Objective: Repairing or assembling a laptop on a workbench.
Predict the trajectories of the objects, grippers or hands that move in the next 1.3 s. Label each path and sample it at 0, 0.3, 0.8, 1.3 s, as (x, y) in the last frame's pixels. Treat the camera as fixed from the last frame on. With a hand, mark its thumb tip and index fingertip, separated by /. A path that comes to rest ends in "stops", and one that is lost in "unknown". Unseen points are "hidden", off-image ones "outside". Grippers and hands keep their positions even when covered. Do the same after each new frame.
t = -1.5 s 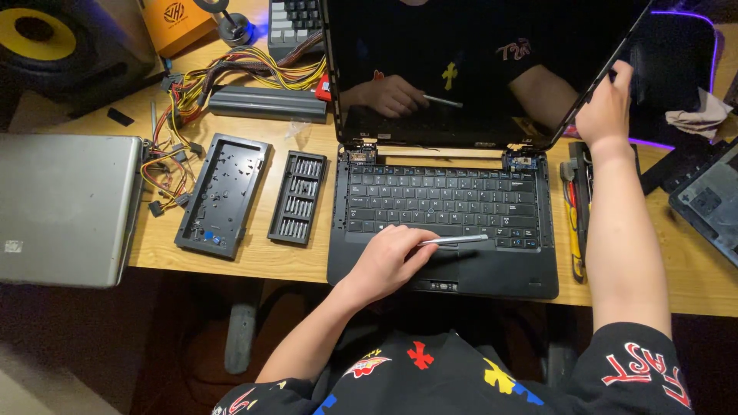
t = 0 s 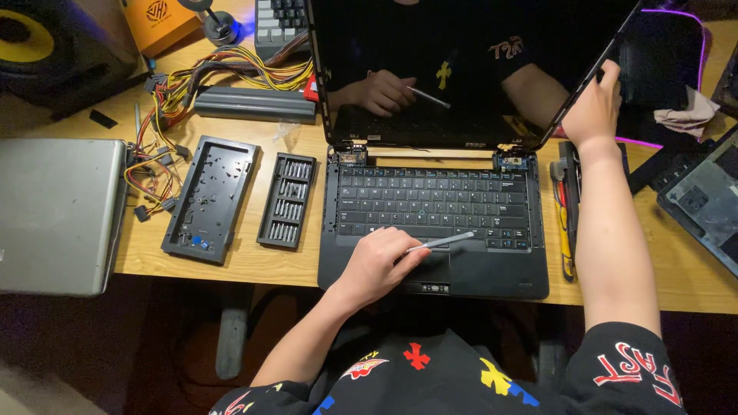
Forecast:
silver precision screwdriver: (439, 241) (439, 242) (444, 228) (457, 250)
right hand: (574, 101)/(582, 76) (574, 100)/(582, 75) (569, 88)/(591, 57) (535, 206)/(530, 188)

